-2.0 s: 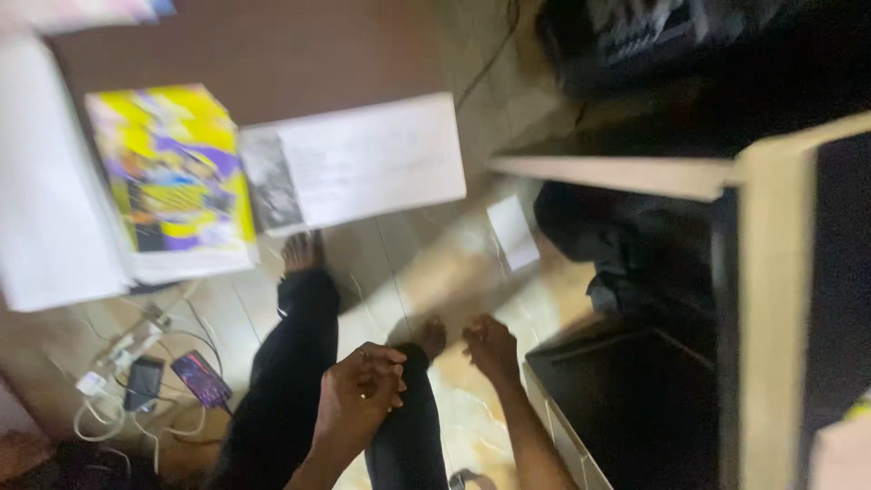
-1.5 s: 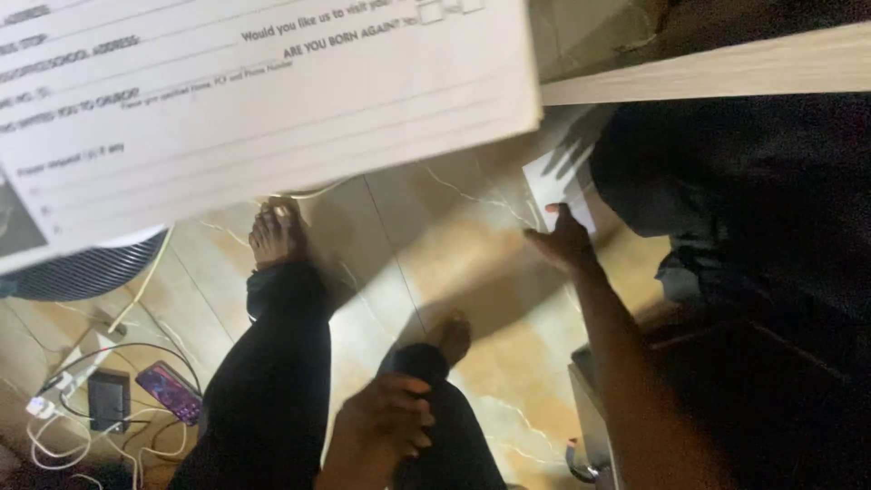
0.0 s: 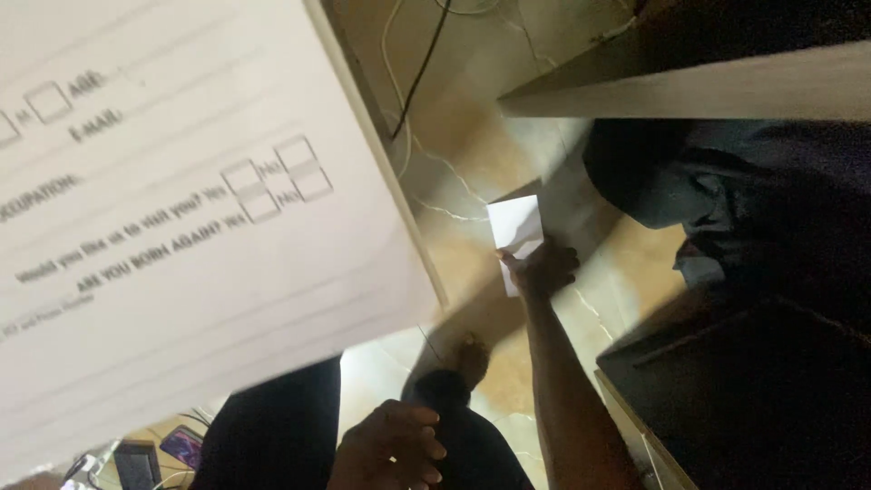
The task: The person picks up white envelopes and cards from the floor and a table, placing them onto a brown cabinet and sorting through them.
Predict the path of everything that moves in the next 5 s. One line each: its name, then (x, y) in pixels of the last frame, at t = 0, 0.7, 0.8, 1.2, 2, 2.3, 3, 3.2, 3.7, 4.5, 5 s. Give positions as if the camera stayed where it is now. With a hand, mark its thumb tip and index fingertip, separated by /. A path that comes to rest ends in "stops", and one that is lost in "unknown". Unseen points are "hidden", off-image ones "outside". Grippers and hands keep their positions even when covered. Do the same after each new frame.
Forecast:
blue and white printed envelope: (517, 238) hidden hidden hidden hidden hidden hidden hidden outside outside outside
right hand: (500, 255)/(556, 237) outside outside unknown

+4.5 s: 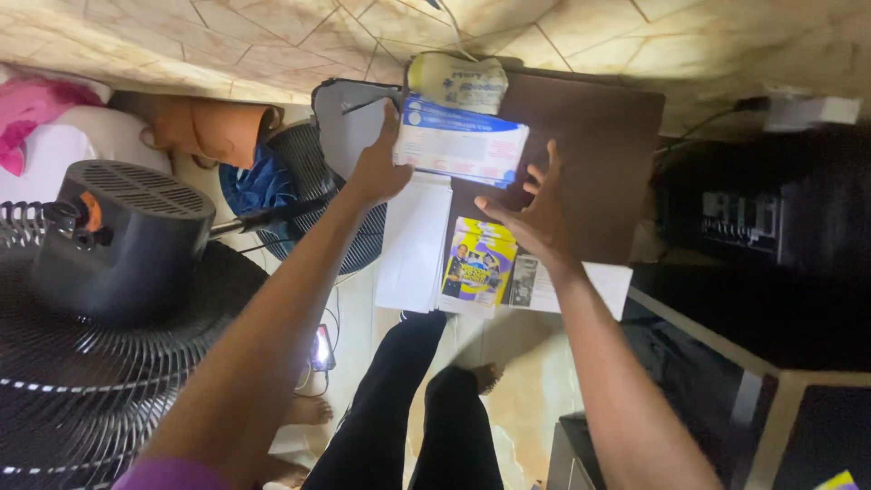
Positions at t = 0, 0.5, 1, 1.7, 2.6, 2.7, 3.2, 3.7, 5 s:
left hand: (411, 164)/(383, 101) (523, 319)/(510, 282) outside outside outside outside outside outside outside
right hand: (480, 205)/(554, 145) (628, 399)/(641, 373) outside outside outside outside outside outside outside

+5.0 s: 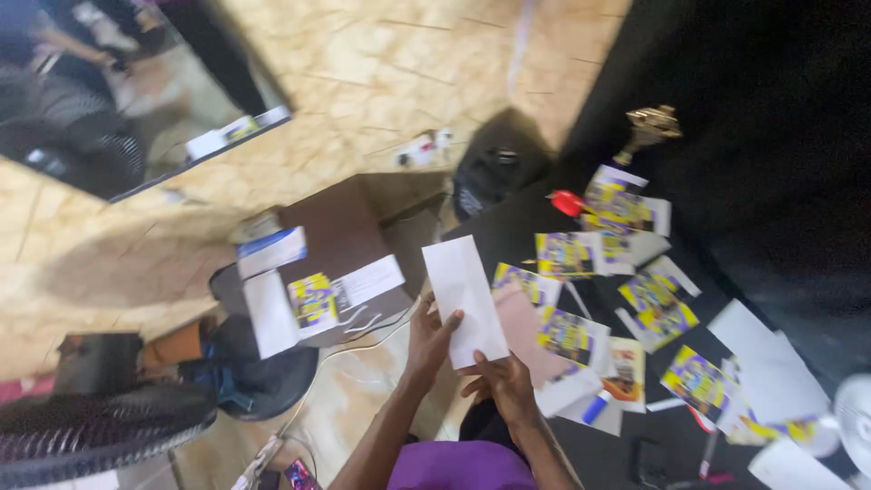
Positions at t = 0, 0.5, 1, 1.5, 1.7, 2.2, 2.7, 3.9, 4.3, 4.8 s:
plain white envelope: (464, 299) (297, 352) (281, 364) (269, 332) (261, 332) (278, 311) (267, 309) stops
left hand: (462, 313)/(449, 292) (262, 368)/(240, 350) (244, 362)/(248, 356) (222, 340)/(226, 336) (221, 342)/(226, 337) (246, 333)/(248, 333) (239, 337)/(240, 341) (353, 340)/(362, 340) (459, 454)/(463, 448) (505, 400)/(509, 398)
right hand: (479, 354)/(480, 363) (304, 389)/(312, 384) (233, 333)/(243, 328) (241, 279)/(255, 270) (269, 286)/(287, 274) (266, 339)/(279, 340) (257, 343)/(272, 344) (386, 392)/(390, 387) (483, 459)/(480, 452) (535, 435)/(533, 431)

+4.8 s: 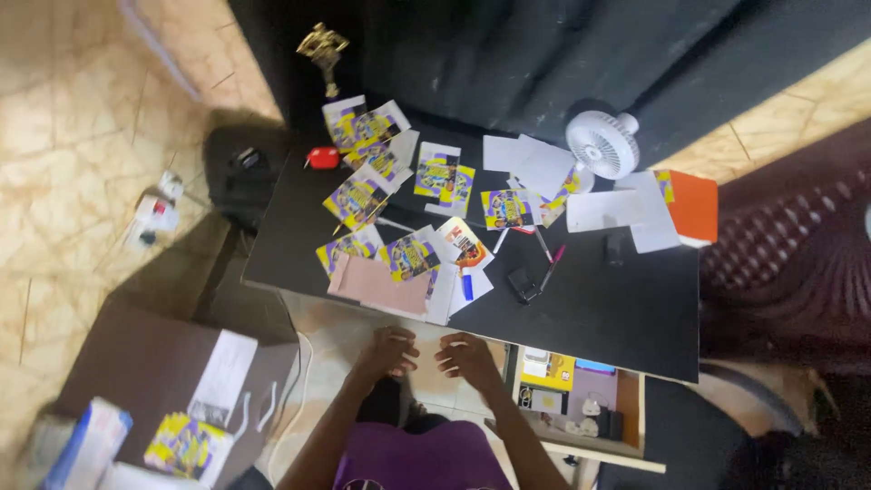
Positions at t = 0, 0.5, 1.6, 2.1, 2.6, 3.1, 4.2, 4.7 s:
plain white envelope: (604, 210) (604, 210) (607, 199) (475, 229) (318, 392) outside outside outside
left hand: (408, 345)/(411, 340) (452, 291)/(457, 289) (515, 257)/(513, 260) (465, 239)/(456, 240) (287, 393)/(293, 383) outside outside outside
right hand: (446, 346)/(444, 344) (511, 284)/(506, 285) (576, 225)/(602, 200) (496, 292)/(492, 264) (344, 403)/(339, 371) outside outside outside

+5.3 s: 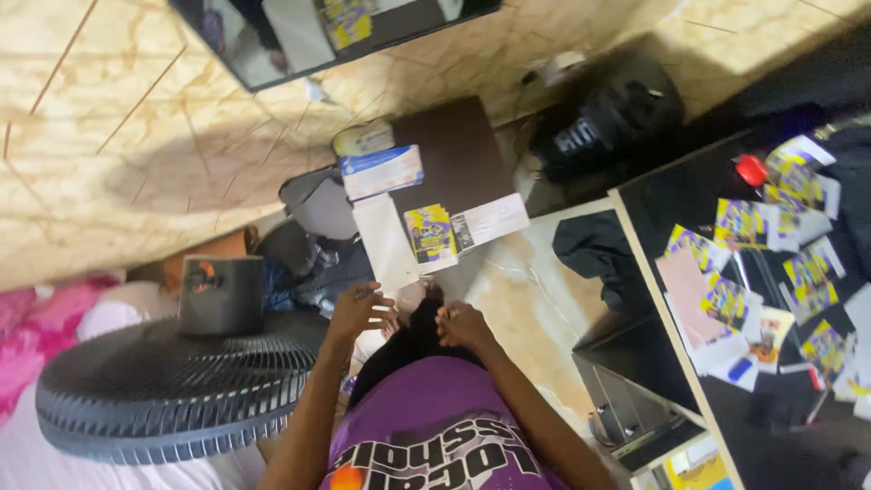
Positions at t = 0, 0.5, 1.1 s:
left hand: (379, 295)/(377, 286) (497, 321)/(497, 317) (708, 400)/(704, 402)
right hand: (437, 317)/(440, 315) (538, 367)/(535, 364) (760, 432)/(746, 424)

